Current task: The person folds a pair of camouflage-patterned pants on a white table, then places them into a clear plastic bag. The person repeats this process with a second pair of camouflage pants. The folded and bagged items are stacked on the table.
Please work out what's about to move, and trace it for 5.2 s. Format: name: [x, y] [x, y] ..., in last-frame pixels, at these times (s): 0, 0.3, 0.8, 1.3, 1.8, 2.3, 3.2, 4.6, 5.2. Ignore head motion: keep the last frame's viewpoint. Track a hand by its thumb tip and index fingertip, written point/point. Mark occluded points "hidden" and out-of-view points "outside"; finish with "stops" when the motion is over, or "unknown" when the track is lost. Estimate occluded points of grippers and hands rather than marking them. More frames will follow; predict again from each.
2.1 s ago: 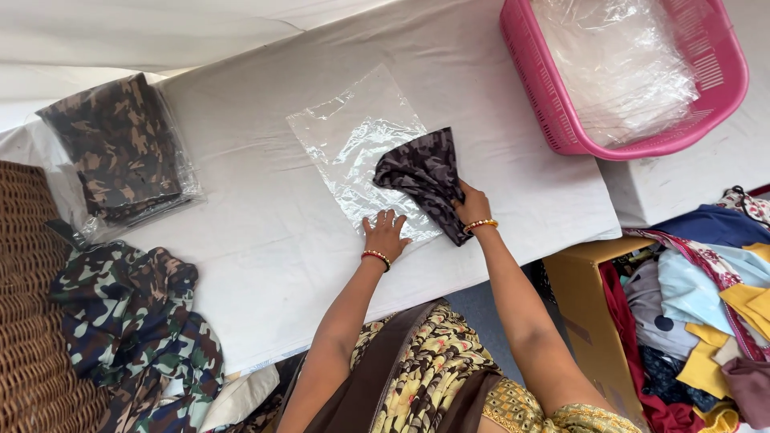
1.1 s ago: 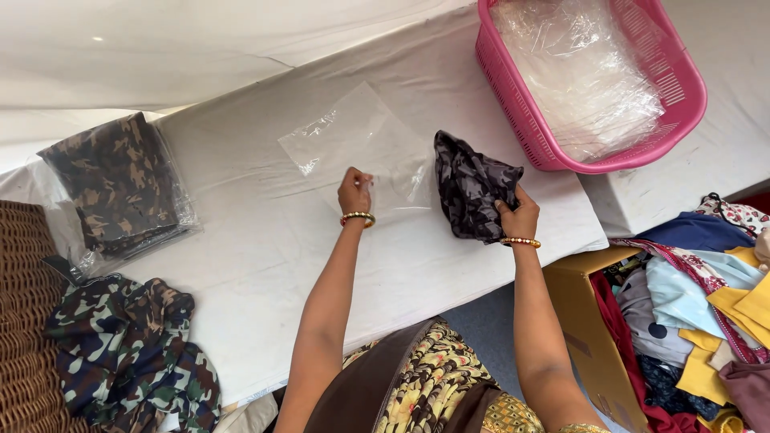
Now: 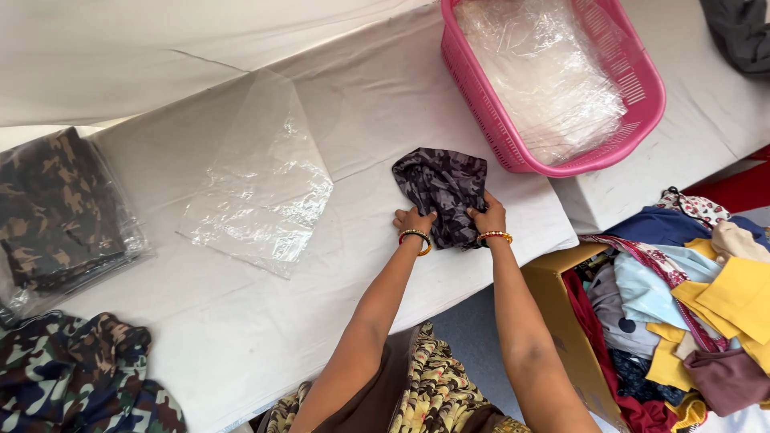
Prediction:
grey-purple camouflage pants: [443, 192] [442, 194] [440, 195] [438, 192] [428, 191] [433, 192] [430, 190] [383, 256] [405, 246]
clear plastic bag: [259, 180] [259, 180] [259, 180] [259, 180] [259, 180] [251, 170] [292, 199] [271, 192] [268, 173]
left hand: [435, 215]/[415, 210] [430, 212]/[426, 211] [439, 227]/[430, 234] [451, 239]/[431, 207] [344, 245]/[343, 214] [301, 210]/[299, 176] [323, 263]/[323, 234] [318, 250]/[314, 233] [311, 192]/[307, 178]
right hand: [468, 209]/[476, 186] [465, 208]/[472, 186] [458, 212]/[469, 193] [433, 219]/[453, 192] [428, 227]/[434, 197] [430, 227]/[438, 196] [431, 226]/[436, 197] [412, 280]/[400, 254] [429, 271]/[427, 246]

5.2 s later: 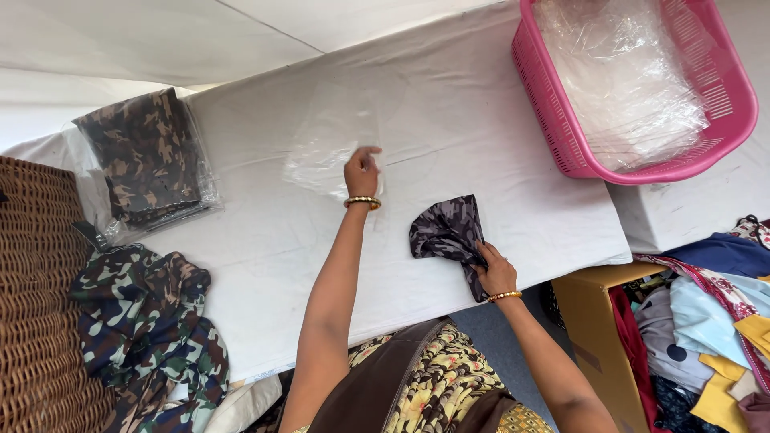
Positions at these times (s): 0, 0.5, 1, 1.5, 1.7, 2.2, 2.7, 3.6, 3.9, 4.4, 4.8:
grey-purple camouflage pants: [454, 236] [453, 237] [453, 237] [466, 207] [468, 190] [462, 188] [488, 187] [422, 224] [414, 217] [387, 194] [395, 197]
clear plastic bag: [334, 144] [333, 157] [358, 168] [358, 167] [359, 168] [314, 148] [351, 157] [355, 137] [346, 147] [358, 154] [365, 166]
left hand: [374, 167]/[373, 153] [343, 207]/[340, 213] [361, 215]/[359, 207] [372, 220]/[371, 220] [369, 219]/[369, 213] [295, 165]/[289, 170] [413, 225]/[413, 218] [383, 201]/[392, 181] [383, 213]/[405, 186] [398, 233]/[417, 204] [413, 259]/[430, 242]
right hand: [474, 265]/[477, 240] [473, 265]/[477, 239] [471, 265]/[476, 240] [484, 238]/[488, 209] [488, 222]/[495, 195] [482, 220]/[490, 192] [505, 221]/[521, 199] [450, 255]/[436, 242] [432, 233]/[429, 211] [410, 227]/[415, 202] [442, 216]/[446, 196]

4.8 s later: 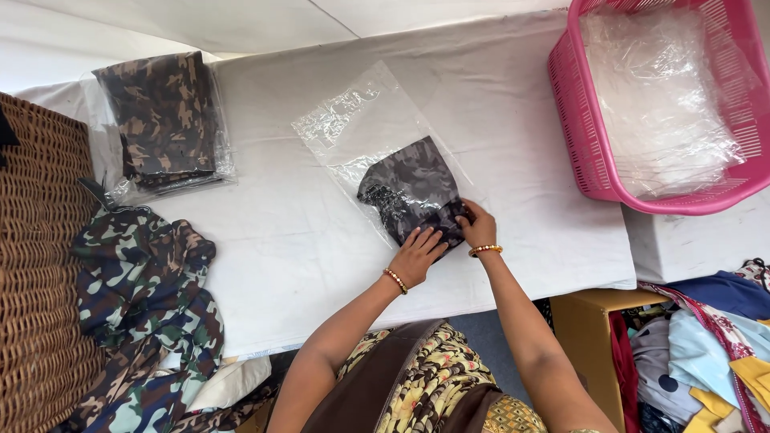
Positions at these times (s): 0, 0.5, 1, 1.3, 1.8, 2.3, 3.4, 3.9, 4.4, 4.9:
grey-purple camouflage pants: [414, 192] [415, 194] [391, 169] [412, 181] [410, 176] [411, 176] [366, 141] [357, 126] stops
clear plastic bag: [387, 156] [379, 152] [379, 152] [379, 152] [379, 152] [379, 152] [379, 152] [379, 152] [378, 152] [371, 144]
left hand: [425, 257]/[444, 242] [407, 289]/[419, 270] [408, 293]/[417, 271] [409, 292]/[418, 271] [410, 290]/[418, 270] [411, 288]/[419, 270] [409, 287]/[416, 270] [409, 284]/[415, 268] [405, 288]/[413, 264] [369, 212]/[370, 203]
right hand: [459, 217]/[465, 198] [434, 261]/[421, 234] [424, 212]/[399, 201] [450, 225]/[428, 210] [393, 211]/[389, 178] [374, 211]/[361, 183] [394, 186]/[363, 179] [387, 171]/[356, 167] [415, 188]/[413, 173] [457, 181]/[458, 160]

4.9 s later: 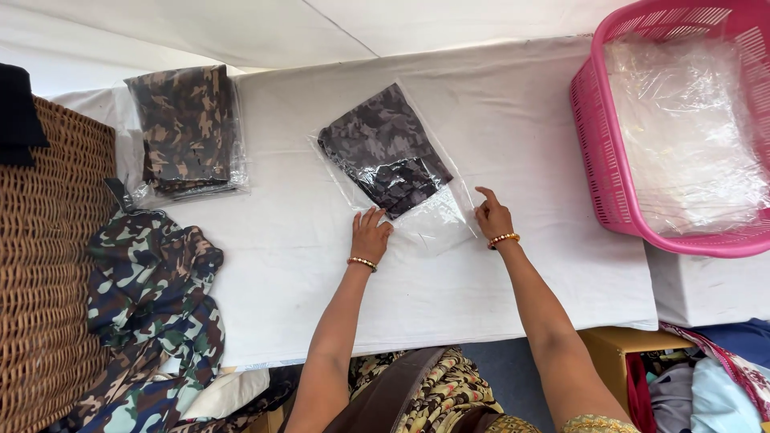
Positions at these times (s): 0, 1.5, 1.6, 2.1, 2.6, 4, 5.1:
grey-purple camouflage pants: [384, 149] [393, 210] [392, 207] [383, 201] [362, 169] [189, 122] [194, 125]
clear plastic bag: [396, 168] [392, 215] [390, 214] [382, 209] [360, 170] [189, 125] [196, 129]
green-blue camouflage pants: [154, 291] [154, 291] [154, 291] [154, 291] [154, 291] [154, 291] [169, 279]
left hand: [387, 234]/[389, 226] [361, 265]/[357, 250] [388, 272]/[395, 252] [395, 259]/[403, 231] [338, 196]/[341, 188] [254, 125]/[223, 101] [173, 288]/[137, 287]
right hand: [477, 212]/[480, 191] [407, 269]/[401, 253] [406, 265]/[398, 250] [419, 240]/[439, 206] [410, 199]/[427, 173] [403, 246]/[414, 200] [398, 250]/[408, 208]

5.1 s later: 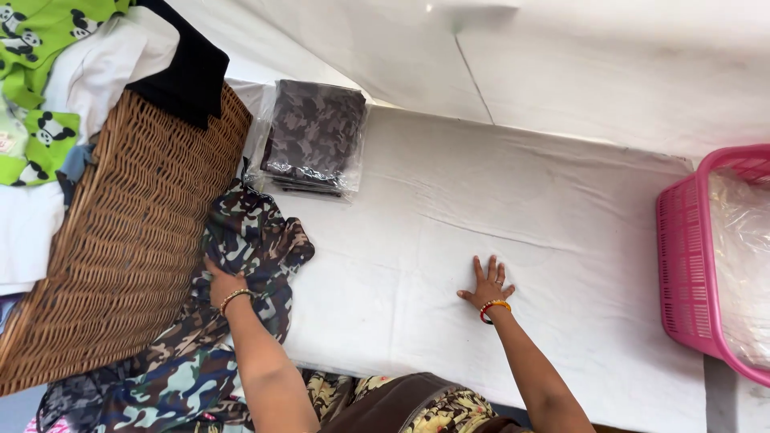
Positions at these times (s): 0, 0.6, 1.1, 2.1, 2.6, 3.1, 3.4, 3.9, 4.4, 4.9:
green-blue camouflage pants: [247, 265] [381, 250] [458, 271] [468, 262] [554, 236] [510, 260] [516, 266] [531, 232] [539, 198] [562, 184]
left hand: [245, 274]/[215, 265] [501, 343]/[513, 316] [427, 308]/[423, 269] [409, 254]/[414, 228] [497, 223]/[496, 211] [470, 223]/[470, 212] [525, 253]/[523, 226] [517, 266]/[525, 252] [499, 241]/[487, 229] [443, 210]/[437, 198]
right hand: [458, 296]/[477, 258] [529, 297]/[515, 287] [563, 321]/[570, 312] [506, 237]/[511, 235] [611, 241]/[622, 223] [563, 231]/[569, 225] [527, 246]/[534, 234] [559, 219]/[560, 205] [608, 169]/[614, 143] outside

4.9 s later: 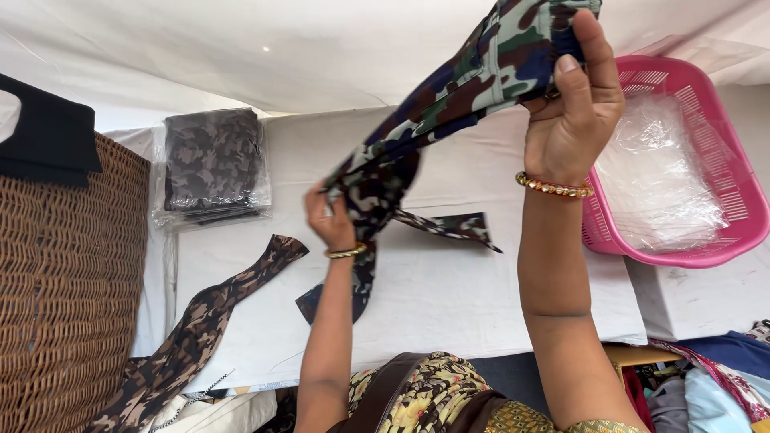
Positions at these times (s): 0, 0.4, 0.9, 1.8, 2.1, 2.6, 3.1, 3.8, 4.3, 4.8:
green-blue camouflage pants: [403, 138] [382, 168] [389, 205] [399, 219] [394, 217] [399, 218] [406, 224] [399, 226] [394, 224] [404, 232]
brown camouflage pants: [199, 327] [199, 327] [199, 327] [199, 327] [199, 327] [199, 327] [199, 327] [199, 327] [199, 327] [167, 370]
left hand: [337, 192]/[329, 182] [332, 213]/[329, 220] [368, 258]/[368, 247] [352, 266]/[361, 259] [359, 265]/[367, 250] [361, 265]/[370, 253] [383, 216]/[370, 193] [320, 248]/[304, 261] [250, 237]/[231, 262] [239, 290]/[218, 269]
right hand: [565, 61]/[584, 17] [553, 153]/[561, 133] [506, 217]/[517, 210] [483, 240]/[494, 214] [523, 221]/[547, 213] [531, 224]/[549, 207] [485, 207]/[496, 183] [492, 228]/[514, 209] [504, 234]/[546, 231] [507, 236]/[544, 228]

